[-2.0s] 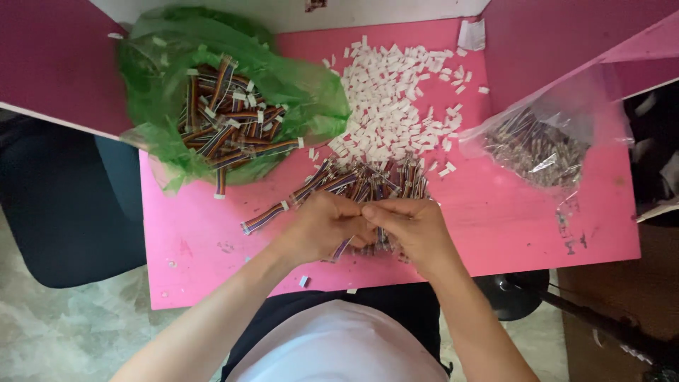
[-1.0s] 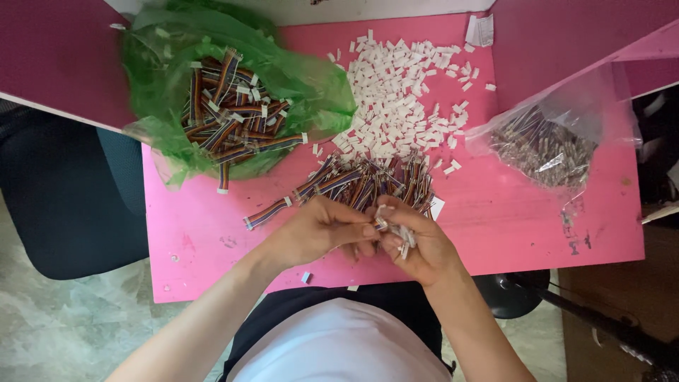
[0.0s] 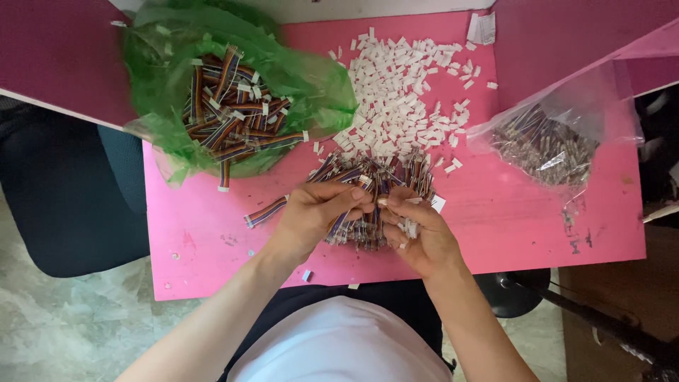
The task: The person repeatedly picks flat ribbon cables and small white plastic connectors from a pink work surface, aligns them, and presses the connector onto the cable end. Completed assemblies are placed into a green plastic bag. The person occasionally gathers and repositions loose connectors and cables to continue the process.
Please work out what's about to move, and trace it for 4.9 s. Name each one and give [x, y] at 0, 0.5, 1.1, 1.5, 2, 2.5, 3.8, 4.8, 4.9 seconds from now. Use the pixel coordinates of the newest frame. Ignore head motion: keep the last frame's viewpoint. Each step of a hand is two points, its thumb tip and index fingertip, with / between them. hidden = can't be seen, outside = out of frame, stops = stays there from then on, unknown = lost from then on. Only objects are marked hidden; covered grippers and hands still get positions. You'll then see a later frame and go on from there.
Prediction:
multicolored ribbon cable: [349, 208] [348, 205] [326, 198] [347, 227] [331, 231] [329, 229] [335, 211] [263, 199] [268, 191]
handful of white plastic connectors: [407, 226] [406, 226] [412, 220] [397, 225] [410, 226] [412, 227] [397, 215] [389, 225] [379, 230]
left hand: [357, 193]/[367, 197] [358, 189]/[370, 194] [332, 180]/[345, 178] [367, 225]/[371, 234] [356, 220]/[361, 232] [357, 222]/[358, 234] [348, 219]/[346, 228] [319, 194]/[314, 184] [325, 203]/[318, 196]
right hand: [396, 203]/[396, 197] [392, 205]/[389, 197] [394, 194]/[391, 191] [376, 206]/[365, 205] [390, 213]/[375, 206] [388, 219]/[377, 210] [367, 217]/[364, 207] [376, 194]/[360, 203] [366, 203]/[352, 214]

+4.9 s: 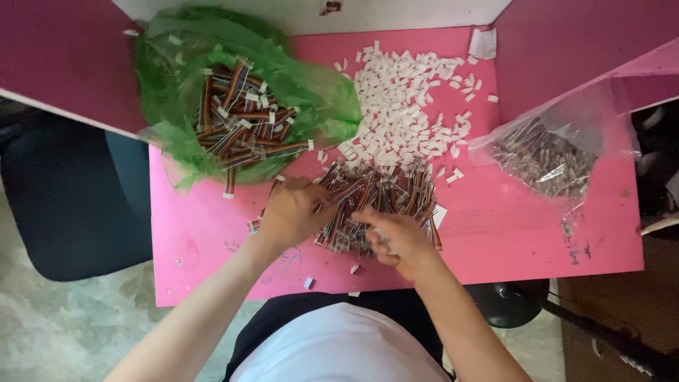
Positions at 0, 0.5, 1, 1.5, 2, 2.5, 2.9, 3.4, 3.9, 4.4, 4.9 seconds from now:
multicolored ribbon cable: [342, 194] [357, 214] [356, 239] [345, 233] [352, 238] [351, 233] [348, 237] [336, 244] [340, 238] [340, 235] [342, 226]
handful of white plastic connectors: [382, 238] [380, 242] [412, 227] [413, 235] [405, 240] [400, 250] [410, 253] [414, 254] [417, 256] [414, 250] [406, 234]
left hand: [330, 210]/[323, 203] [358, 219]/[369, 217] [373, 221]/[381, 231] [364, 217]/[373, 227] [373, 238]/[383, 241] [369, 229]/[383, 236] [366, 234]/[376, 239] [362, 241]/[365, 249] [366, 244]/[362, 249] [363, 241]/[360, 248] [356, 236]/[350, 241]
right hand: [370, 211]/[356, 222] [353, 249]/[352, 252] [387, 207]/[377, 212] [410, 209]/[381, 203] [393, 232]/[379, 211] [389, 228]/[375, 213] [388, 235]/[369, 225] [393, 235]/[379, 228] [390, 234]/[377, 227] [385, 236]/[376, 228] [377, 232]/[373, 223]

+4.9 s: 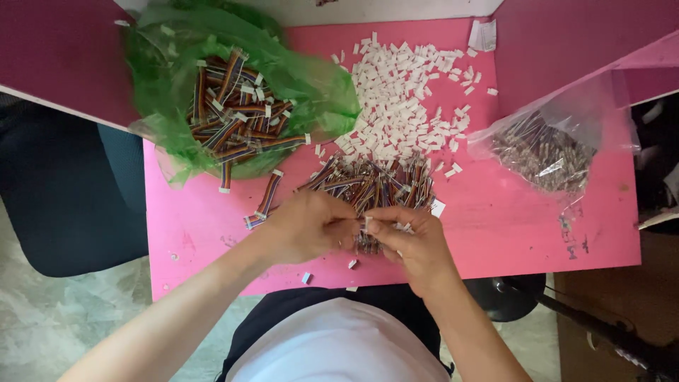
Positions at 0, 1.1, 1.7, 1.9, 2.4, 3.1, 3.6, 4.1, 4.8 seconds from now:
multicolored ribbon cable: [337, 222] [253, 206] stops
multicolored ribbon cable: hidden [355, 203] [357, 198] [358, 197] [354, 247] [351, 231] [346, 228] stops
handful of white plastic connectors: [403, 229] [386, 248] [395, 242] [399, 239] [409, 232] [411, 238] [407, 241] [409, 235] [409, 233]
left hand: [351, 232]/[346, 237] [345, 223]/[341, 217] [364, 214]/[377, 214] [362, 211]/[374, 210] [379, 222]/[387, 231] [369, 211]/[377, 224] stops
right hand: [373, 227]/[369, 218] [371, 212]/[355, 230] [368, 229]/[372, 243] [365, 238]/[364, 246] [379, 216]/[370, 206] [396, 193]/[374, 199] [385, 204]/[374, 206] [386, 207]/[382, 210] [405, 207]/[377, 194]

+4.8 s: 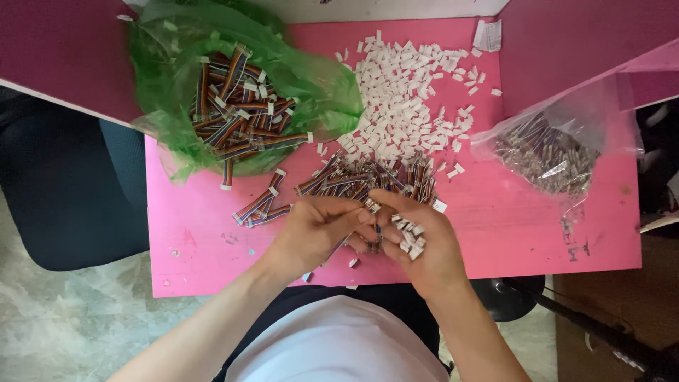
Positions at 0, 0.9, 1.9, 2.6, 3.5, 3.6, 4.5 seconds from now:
multicolored ribbon cable: [346, 235] [346, 240] [342, 255] [334, 250] [337, 243] [337, 243] [341, 227]
handful of white plastic connectors: [410, 236] [416, 249] [416, 248] [419, 246] [416, 245] [416, 245] [403, 236]
left hand: [365, 216]/[375, 223] [365, 232]/[378, 237] [371, 245]/[377, 255] [365, 243]/[365, 253] [365, 243]/[361, 252] [365, 244]/[362, 253] [352, 231]/[351, 235]
right hand: [406, 210]/[378, 196] [390, 232]/[376, 227] [390, 232]/[378, 224] [394, 239]/[379, 227] [391, 243]/[381, 230] [389, 243]/[380, 232] [374, 237]/[372, 224]

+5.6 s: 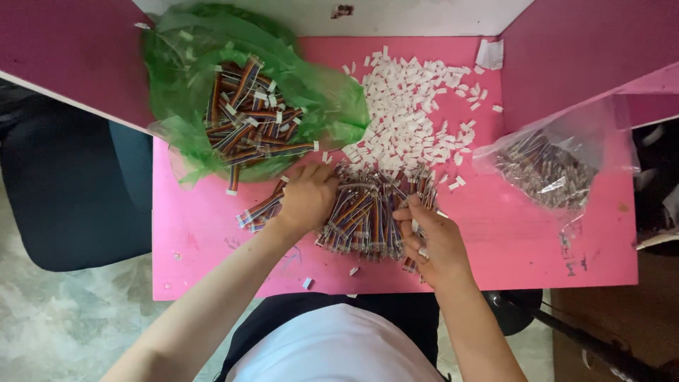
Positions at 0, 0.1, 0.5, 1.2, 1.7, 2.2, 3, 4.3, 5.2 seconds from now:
multicolored ribbon cable: [397, 190] [393, 189] [377, 189] [356, 224] [363, 252] [350, 237] [342, 258] [330, 255] [330, 254]
handful of white plastic connectors: [419, 238] [418, 241] [400, 251] [411, 243] [421, 236] [417, 251] [419, 265] stops
left hand: [331, 191]/[331, 186] [332, 188]/[330, 179] [361, 223]/[374, 199] [359, 199]/[375, 199] [384, 229]/[394, 240] [370, 220]/[379, 226] [367, 241]/[377, 248] [362, 252]/[362, 263] [360, 253]/[362, 263]
right hand: [416, 201]/[400, 217] [411, 204]/[395, 217] [382, 219]/[384, 232] [396, 222]/[400, 243] [391, 212]/[384, 213] [406, 215]/[379, 203] [397, 229]/[383, 235] [394, 250]/[382, 240] [393, 246]/[381, 238]

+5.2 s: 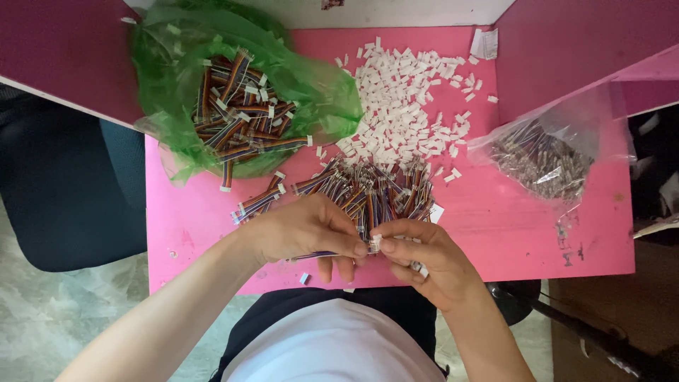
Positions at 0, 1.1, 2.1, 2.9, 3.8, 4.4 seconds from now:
multicolored ribbon cable: [327, 253] [338, 234] [339, 237] [339, 231] [335, 235] [334, 233]
handful of white plastic connectors: [419, 263] [409, 236] [407, 237] [407, 236] [399, 240] [394, 238]
left hand: [357, 252]/[359, 262] [366, 240]/[358, 251] [352, 245]/[341, 245] [355, 242]/[347, 254] [349, 243]/[345, 250] [345, 234]/[338, 239]
right hand: [390, 245]/[379, 236] [377, 238]/[375, 226] [378, 242]/[373, 233] [375, 237]/[372, 226] [368, 243]/[364, 233] [365, 244]/[361, 232]

